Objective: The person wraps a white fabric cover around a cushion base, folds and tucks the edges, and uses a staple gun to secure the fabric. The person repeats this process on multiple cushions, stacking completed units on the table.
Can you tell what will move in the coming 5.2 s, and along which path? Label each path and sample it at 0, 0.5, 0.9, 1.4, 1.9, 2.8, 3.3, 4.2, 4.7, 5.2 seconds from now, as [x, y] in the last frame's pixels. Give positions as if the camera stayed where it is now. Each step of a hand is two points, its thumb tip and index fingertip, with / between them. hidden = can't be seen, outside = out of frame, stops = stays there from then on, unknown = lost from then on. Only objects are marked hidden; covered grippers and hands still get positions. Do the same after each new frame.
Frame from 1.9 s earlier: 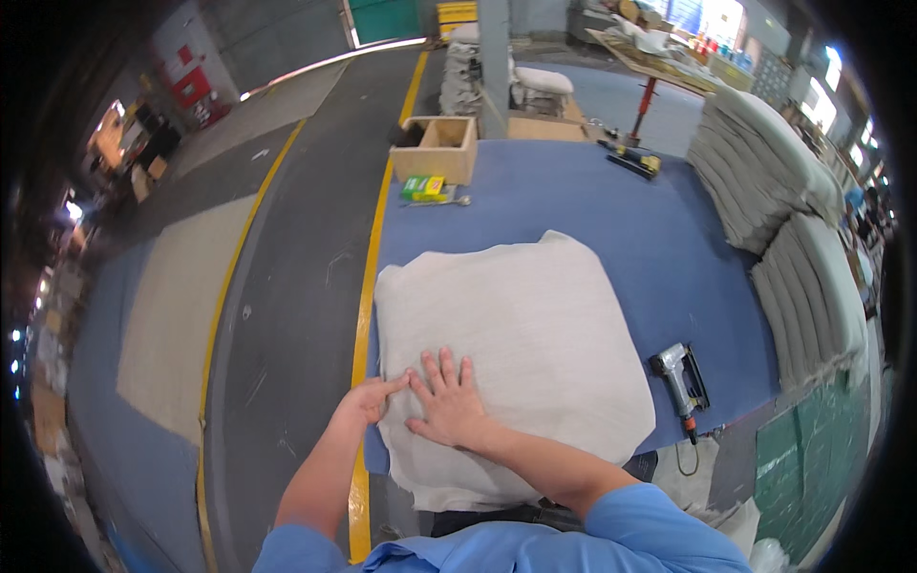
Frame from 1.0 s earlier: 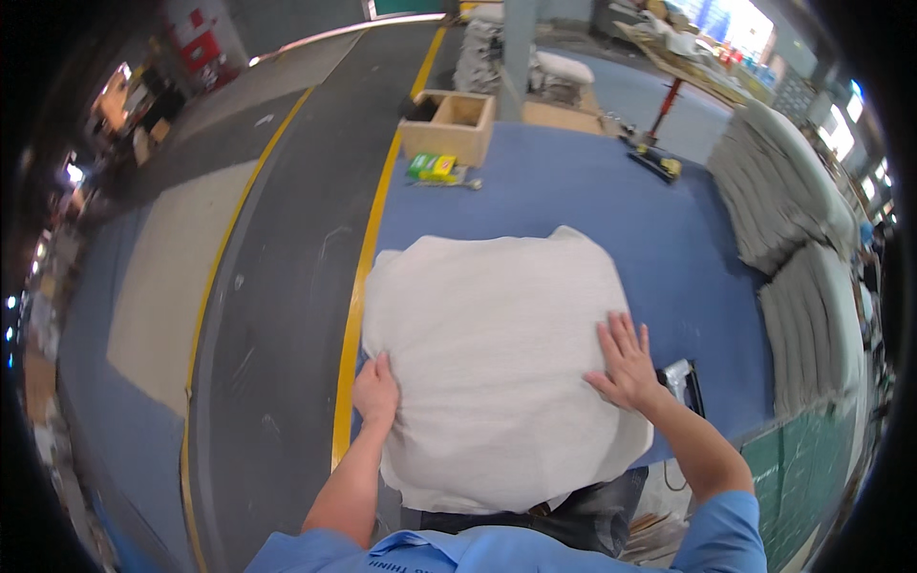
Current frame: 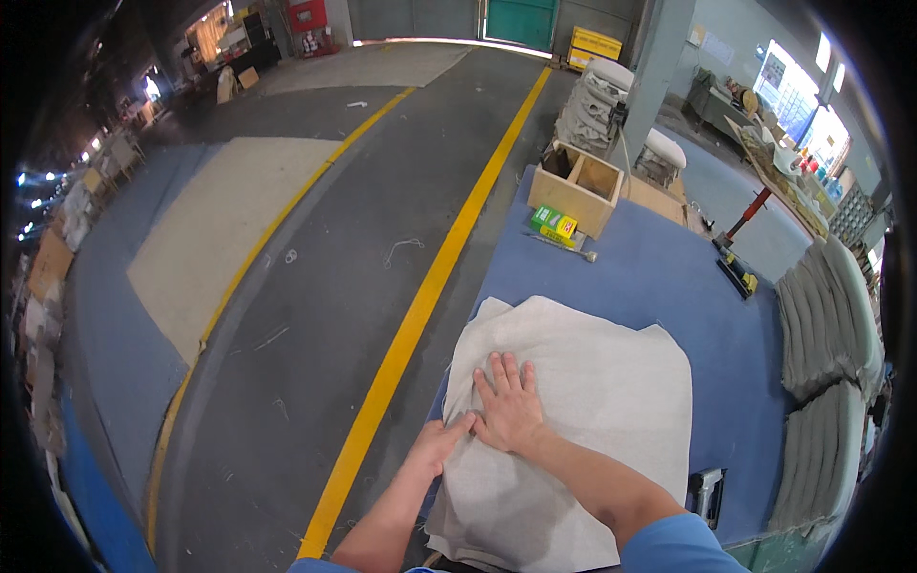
seat cushion with black base and off-white fabric cover: [566, 430] [566, 436] [567, 438] [556, 440] [562, 446] [566, 427] [566, 442] [527, 431] [525, 431] [532, 442]
left hand: [469, 411]/[468, 421] [466, 399]/[452, 408] [468, 397]/[456, 407] [471, 407]/[459, 418] [467, 399]/[457, 406] [474, 416]/[457, 430] [472, 404]/[457, 414] [429, 398]/[426, 405] stops
right hand: [472, 413]/[481, 368] [474, 403]/[478, 367] [507, 414]/[509, 370] [542, 525]/[567, 470] [446, 493]/[460, 447] [517, 413]/[548, 362] [582, 375]/[602, 347] [563, 528]/[592, 474] [434, 495]/[455, 438] [609, 473]/[642, 434]

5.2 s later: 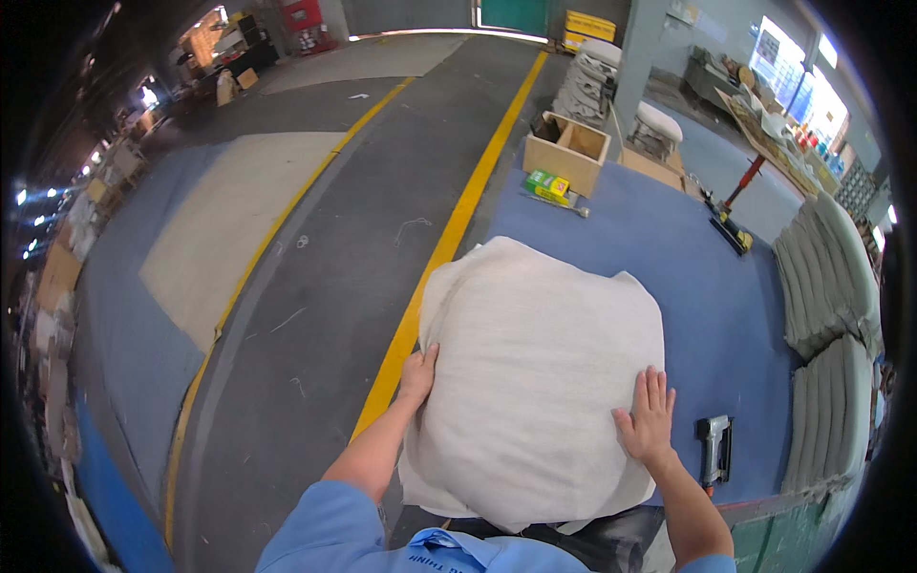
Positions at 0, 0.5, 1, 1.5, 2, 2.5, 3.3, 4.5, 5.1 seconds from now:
seat cushion with black base and off-white fabric cover: [537, 384] [537, 386] [533, 379] [524, 379] [531, 348] [607, 170] [570, 366] [555, 363] [556, 359]
left hand: [437, 341]/[433, 357] [433, 350]/[433, 362] [436, 338]/[434, 351] [429, 331]/[436, 347] [433, 329]/[436, 336] [464, 365]/[442, 361] [606, 464]/[604, 461] [563, 472]/[553, 469] [576, 466]/[565, 465]
right hand: [614, 413]/[644, 374] [459, 346]/[491, 296] [595, 326]/[618, 306] [627, 384]/[640, 402] [640, 374]/[639, 388] [665, 294]/[623, 273] [596, 469]/[606, 448] [653, 455]/[654, 453] [714, 434]/[728, 430]

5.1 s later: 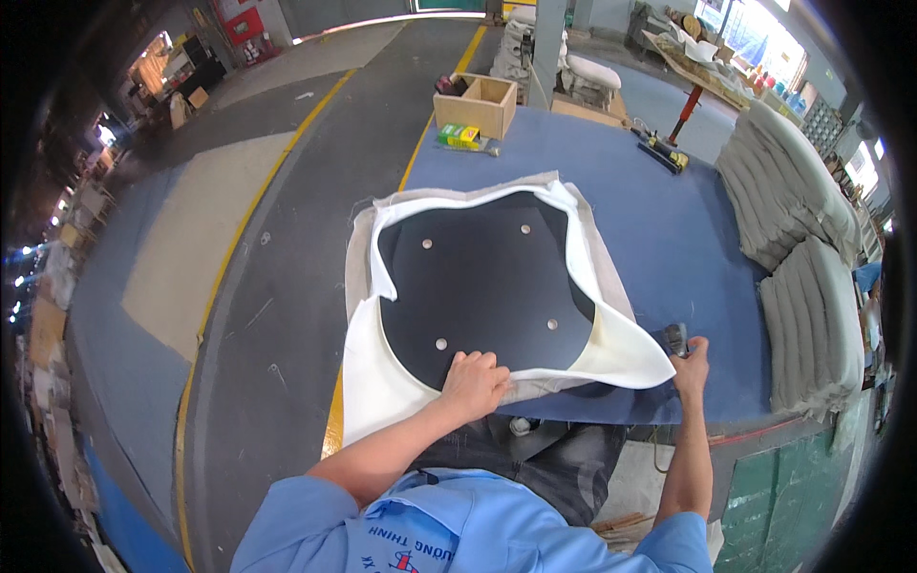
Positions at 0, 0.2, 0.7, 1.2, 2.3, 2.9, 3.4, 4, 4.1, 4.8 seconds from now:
seat cushion with black base and off-white fabric cover: [483, 286] [480, 288] [487, 294] [488, 294] [483, 293] [487, 290] [459, 259] [596, 314] [612, 314] [610, 311]
silver pneumatic staple gun: [676, 344] [703, 389] [555, 411] [540, 405] [675, 372] [679, 383] stops
left hand: [511, 384]/[500, 384] [512, 387]/[500, 386] [516, 385]/[505, 386] [516, 381]/[505, 387] [332, 305]/[329, 304] [379, 277]/[367, 281] [343, 159]/[343, 171] [554, 269]/[604, 233] [563, 275]/[615, 242] [633, 232]/[640, 218]
right hand: [672, 346]/[688, 341] [693, 387]/[701, 366] [535, 425]/[545, 391] [523, 424]/[537, 384] [671, 365]/[684, 335] [612, 327]/[625, 319] [558, 351]/[560, 340] [752, 218]/[760, 169] [757, 243]/[766, 206] [739, 260]/[683, 244]

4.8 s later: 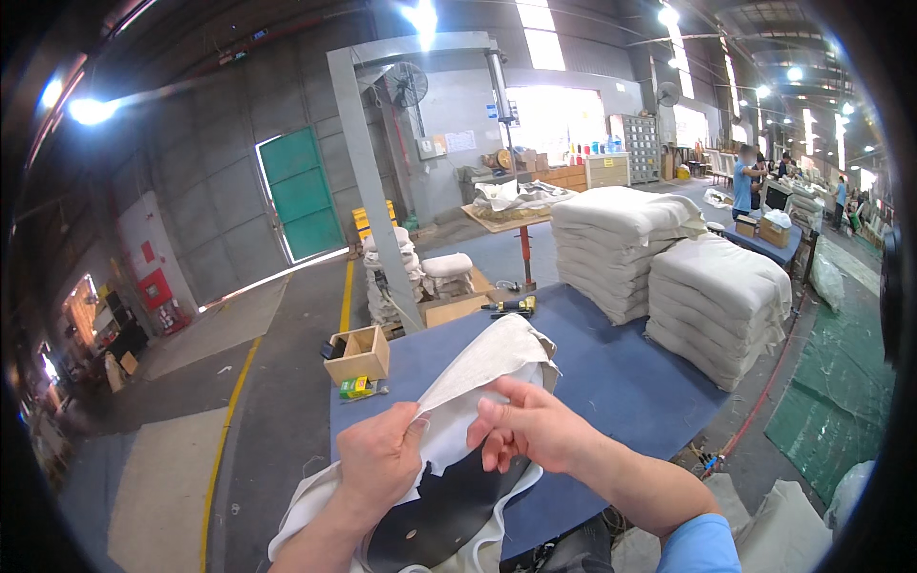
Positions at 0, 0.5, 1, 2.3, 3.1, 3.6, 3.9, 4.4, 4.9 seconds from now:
seat cushion with black base and off-white fabric cover: [444, 466] [456, 465] [472, 456] [467, 443] [461, 419] [431, 443] [420, 428] [423, 434] [415, 434]
left hand: [421, 423]/[421, 414] [459, 463]/[456, 452] [457, 497]/[450, 475] [456, 302]/[474, 296] [473, 378]/[481, 313] [409, 350]/[411, 310] [391, 337]/[430, 341] [400, 369]/[414, 331] [403, 404]/[391, 337]
right hand: [482, 397]/[465, 405] [488, 352]/[482, 396] [481, 389]/[475, 406] [458, 486]/[454, 467] [447, 488]/[430, 462] [420, 494]/[402, 474] [409, 491]/[395, 470] [423, 521]/[402, 500] [408, 480]/[389, 442]

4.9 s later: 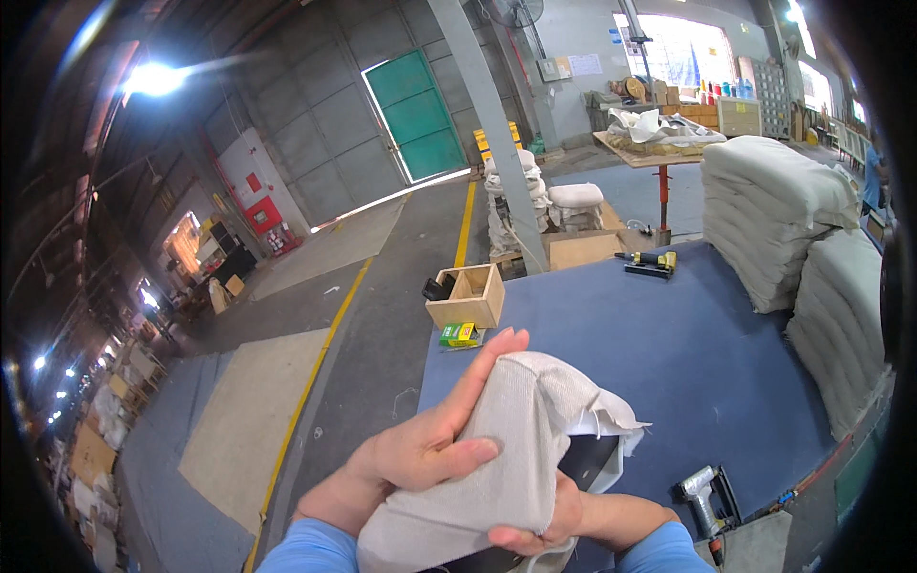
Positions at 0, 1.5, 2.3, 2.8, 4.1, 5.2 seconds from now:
seat cushion with black base and off-white fabric cover: [509, 473] [465, 570] outside [464, 550] [411, 565] [426, 532]
silver pneumatic staple gun: [708, 501] [708, 501] [708, 501] [708, 501] outside [684, 498]
left hand: [499, 454]/[502, 328] outside/[403, 490] outside/[436, 507] [340, 529]/[343, 481] [398, 518]/[385, 446] [318, 518]/[310, 471]
right hand: [481, 535]/[468, 490] outside outside/[289, 443] [721, 462]/[724, 459] outside/[422, 527] [666, 493]/[665, 456]

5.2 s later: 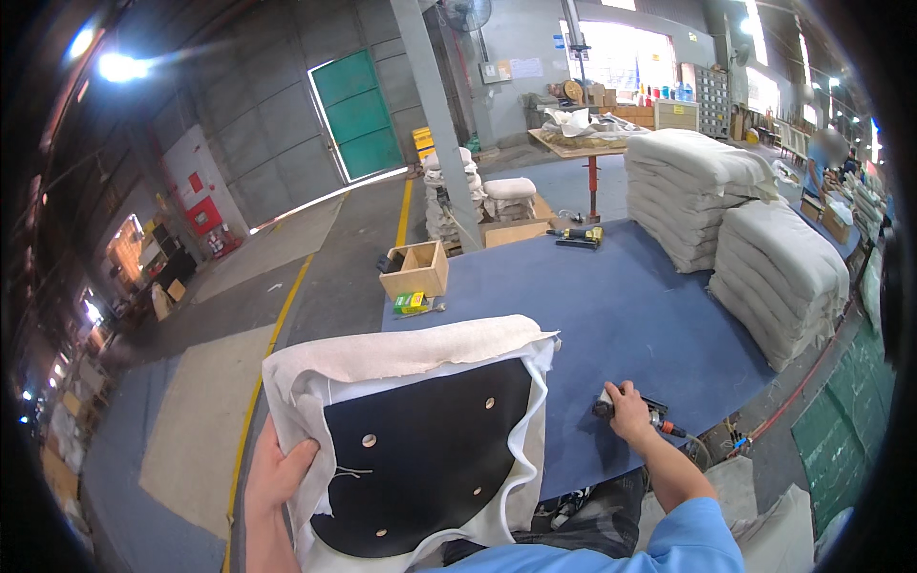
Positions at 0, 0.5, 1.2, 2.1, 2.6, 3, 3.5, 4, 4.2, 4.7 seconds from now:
seat cushion with black base and off-white fabric cover: [413, 444] [412, 443] [401, 334] [514, 391] [525, 373] [509, 395] [506, 414] [480, 436] [485, 445] [507, 466]
left hand: [313, 444]/[300, 401] [293, 466]/[282, 421] [294, 497]/[280, 467] [526, 329]/[533, 329] [545, 305]/[533, 308] [488, 343]/[450, 340] [507, 402]/[488, 364] [515, 377]/[509, 364] [515, 383]/[509, 369] [532, 406]/[551, 402]
right hand: [614, 417]/[605, 383] [539, 371]/[535, 362] [525, 235]/[510, 223] [573, 383]/[563, 363] [489, 494]/[529, 436] [576, 444]/[565, 378] [639, 407]/[645, 329] [559, 382]/[535, 340] [576, 385]/[557, 362] [543, 474]/[541, 459]

